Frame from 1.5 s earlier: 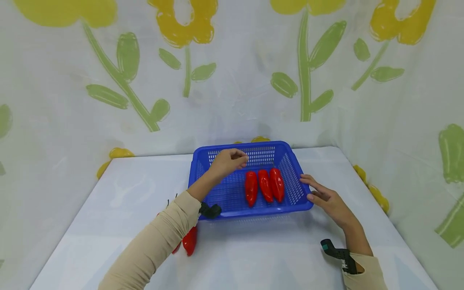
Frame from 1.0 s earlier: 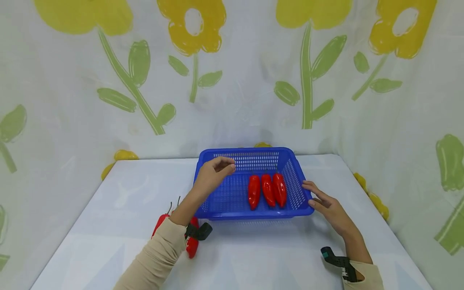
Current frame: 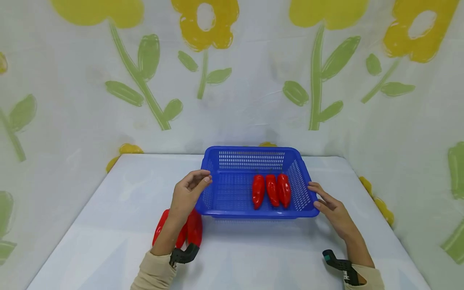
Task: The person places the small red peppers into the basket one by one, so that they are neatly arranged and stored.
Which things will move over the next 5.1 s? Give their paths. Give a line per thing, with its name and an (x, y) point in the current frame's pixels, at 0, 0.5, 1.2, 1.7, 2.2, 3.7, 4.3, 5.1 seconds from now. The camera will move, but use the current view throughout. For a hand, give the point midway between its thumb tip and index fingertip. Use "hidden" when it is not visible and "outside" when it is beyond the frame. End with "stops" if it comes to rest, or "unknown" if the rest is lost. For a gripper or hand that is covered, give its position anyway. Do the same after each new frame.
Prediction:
left hand: (207, 177) (197, 181) (183, 193) (173, 198) (162, 204) (156, 223) (158, 228) (155, 218)

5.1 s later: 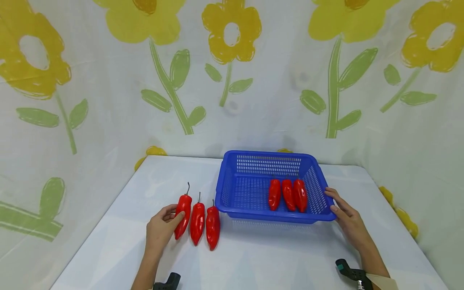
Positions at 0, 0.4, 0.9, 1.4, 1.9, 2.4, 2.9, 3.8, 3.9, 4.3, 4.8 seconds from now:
small red pepper: (183, 216) (189, 209) (200, 195) (211, 188) (221, 182) (232, 178) (243, 177) (252, 185) (254, 186) (262, 188) (259, 184)
left hand: (178, 211) (184, 205) (195, 191) (206, 182) (216, 177) (227, 173) (238, 172) (249, 182) (251, 183) (257, 183) (255, 178)

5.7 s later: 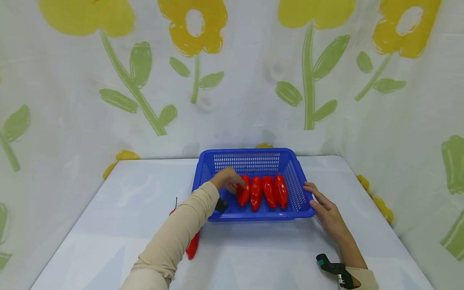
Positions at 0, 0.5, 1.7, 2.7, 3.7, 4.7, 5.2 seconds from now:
left hand: (240, 185) (240, 182) (225, 178) (198, 182) (177, 193) (169, 209) (166, 212)

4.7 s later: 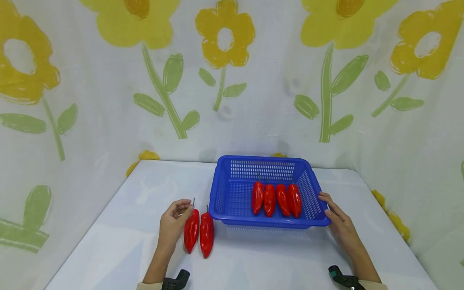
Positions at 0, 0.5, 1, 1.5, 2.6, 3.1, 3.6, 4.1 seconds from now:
small red pepper: (191, 230) (191, 230) (191, 230) (191, 227) (191, 224) (191, 217) (198, 197) (212, 184)
left hand: (190, 206) (186, 209) (183, 211) (185, 218) (187, 219) (185, 214) (192, 191) (206, 179)

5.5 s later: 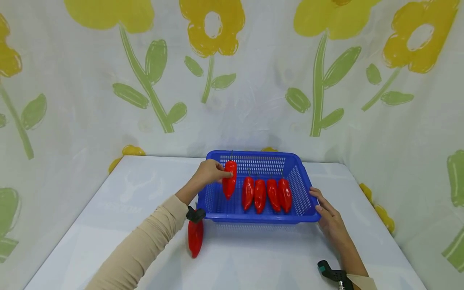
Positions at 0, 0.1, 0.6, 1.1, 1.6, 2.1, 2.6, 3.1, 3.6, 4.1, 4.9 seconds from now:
small red pepper: (230, 179) (230, 182) (231, 185) (233, 187) (236, 193) stops
left hand: (226, 176) (226, 179) (228, 180) (230, 181) (233, 184) (236, 185) (237, 177) (230, 169) (210, 174) (199, 181) (187, 198)

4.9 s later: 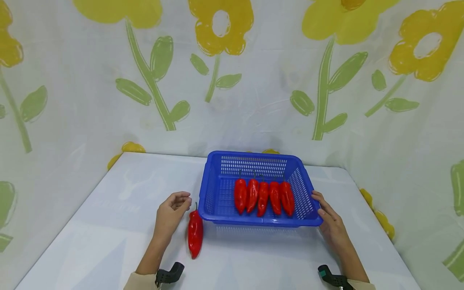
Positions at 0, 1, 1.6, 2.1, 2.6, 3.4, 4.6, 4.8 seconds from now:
small red pepper: (195, 234) (195, 234) (195, 234) (196, 235) (189, 232) (182, 206) (192, 193) (194, 191)
left hand: (188, 198) (187, 212) (187, 222) (191, 228) (186, 226) (176, 202) (186, 188) (189, 185)

